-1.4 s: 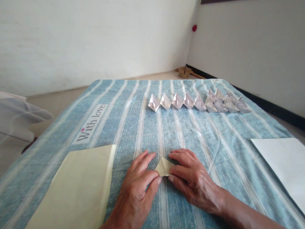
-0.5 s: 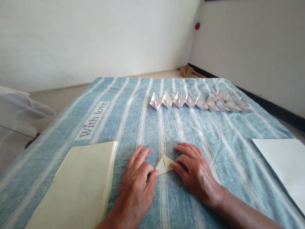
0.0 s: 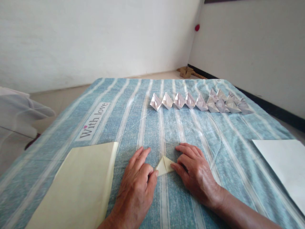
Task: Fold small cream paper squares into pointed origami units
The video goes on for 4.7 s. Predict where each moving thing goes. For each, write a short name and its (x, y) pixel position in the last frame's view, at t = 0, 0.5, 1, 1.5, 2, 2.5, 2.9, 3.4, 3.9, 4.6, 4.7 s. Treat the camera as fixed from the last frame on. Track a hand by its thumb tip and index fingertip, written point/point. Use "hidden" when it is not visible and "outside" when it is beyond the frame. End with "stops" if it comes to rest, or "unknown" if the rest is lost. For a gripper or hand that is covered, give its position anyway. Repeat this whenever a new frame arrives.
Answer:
left hand: (152, 170)/(151, 180) (153, 169)/(151, 180) (155, 174)/(158, 172) (179, 202)/(174, 175) (178, 202)/(173, 175) (178, 197)/(173, 171) (179, 198)/(172, 171) (178, 196)/(173, 170) (179, 198)/(173, 172) (196, 225)/(180, 187) (193, 223)/(179, 186)
right hand: (174, 162)/(178, 168) (175, 161)/(177, 168) (175, 161)/(177, 168) (175, 161)/(176, 168) (183, 155)/(180, 155) (180, 162)/(176, 160) (181, 162)/(177, 159) (180, 163)/(177, 158) (175, 164)/(175, 154) stops

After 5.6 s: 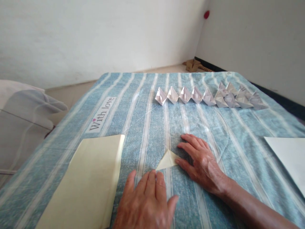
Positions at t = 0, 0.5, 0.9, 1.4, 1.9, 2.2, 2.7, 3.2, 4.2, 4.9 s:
left hand: (168, 192)/(164, 180) (157, 161)/(163, 163) (161, 166)/(162, 166) (160, 180)/(162, 185) unknown
right hand: (178, 158)/(178, 149) (178, 158)/(178, 148) (176, 157)/(177, 148) (177, 165)/(177, 154) unknown

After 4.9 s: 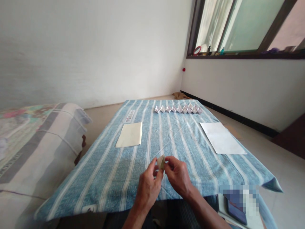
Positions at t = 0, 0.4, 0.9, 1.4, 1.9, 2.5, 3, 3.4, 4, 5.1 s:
folded cream origami paper: (161, 163) (162, 163) (161, 168) (160, 168) (161, 168) (161, 169) (163, 172) (164, 177) (165, 180) (167, 167)
left hand: (162, 168)/(158, 158) (158, 163)/(160, 156) (158, 166)/(161, 157) (159, 164)/(162, 159) (160, 166)/(162, 164) (166, 180)/(167, 178) (165, 178)/(167, 183) (166, 178)/(170, 186) (167, 180)/(166, 191) (164, 172)/(167, 174)
right hand: (165, 165)/(161, 165) (165, 164)/(161, 165) (169, 166)/(163, 165) (170, 173)/(158, 169) (161, 175)/(161, 173) (162, 174)/(164, 174) (161, 176)/(166, 173) (163, 179)/(169, 177) (163, 174)/(167, 178) (170, 161)/(171, 165)

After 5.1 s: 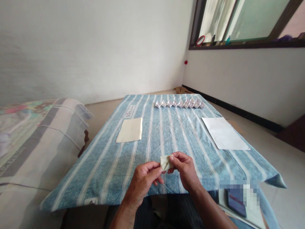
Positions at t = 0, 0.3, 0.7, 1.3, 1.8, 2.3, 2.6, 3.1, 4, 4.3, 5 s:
folded cream origami paper: (166, 163) (166, 160) (165, 158) (165, 160) (163, 157) (159, 159) (159, 160) (160, 161) (163, 161) (163, 163) (162, 170)
left hand: (163, 168)/(166, 169) (162, 166)/(161, 163) (160, 165)/(161, 165) (160, 162)/(164, 163) (158, 159)/(159, 161) (158, 158)/(158, 160) (157, 159)/(158, 159) (157, 159)/(158, 162) (158, 164)/(160, 167) (158, 166)/(160, 170) (158, 166)/(159, 172)
right hand: (170, 157)/(170, 161) (170, 155)/(170, 158) (167, 157)/(167, 151) (165, 158)/(165, 161) (167, 157)/(163, 158) (164, 163)/(158, 159) (164, 165)/(157, 160) (164, 164)/(161, 159) (167, 158)/(170, 150) (167, 158)/(170, 152) (164, 163)/(169, 157)

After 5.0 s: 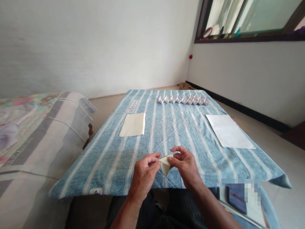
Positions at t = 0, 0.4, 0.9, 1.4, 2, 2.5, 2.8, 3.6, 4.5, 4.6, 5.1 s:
left hand: (161, 161)/(162, 167) (160, 161)/(161, 165) (164, 166)/(164, 164) (162, 166)/(165, 164) (163, 166)/(165, 163) (163, 164)/(164, 160) (164, 164)/(164, 160) (163, 160)/(162, 158) (163, 158)/(160, 157) (164, 159)/(161, 159) (165, 161)/(163, 160)
right hand: (167, 157)/(172, 152) (168, 158)/(172, 153) (167, 159)/(171, 155) (167, 160)/(171, 157) (169, 159)/(170, 160) (168, 166)/(165, 163) (169, 163)/(164, 164) (171, 161)/(170, 154) (168, 159)/(171, 153) (169, 158)/(172, 157) (171, 158)/(174, 159)

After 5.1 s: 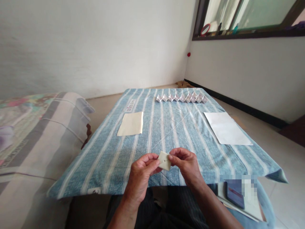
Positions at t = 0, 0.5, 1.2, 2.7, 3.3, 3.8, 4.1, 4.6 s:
left hand: (162, 160)/(160, 158) (164, 162)/(164, 160) (164, 159)/(164, 154) (167, 162)/(168, 161) (166, 160)/(164, 163) (160, 162)/(163, 162) (160, 162)/(163, 161) (159, 162)/(162, 163)
right hand: (168, 156)/(171, 157) (166, 158)/(169, 158) (164, 160)/(165, 158) (167, 158)/(168, 165) (166, 160)/(167, 165) (165, 161)/(164, 166) (165, 162)/(162, 166) (164, 163)/(162, 167)

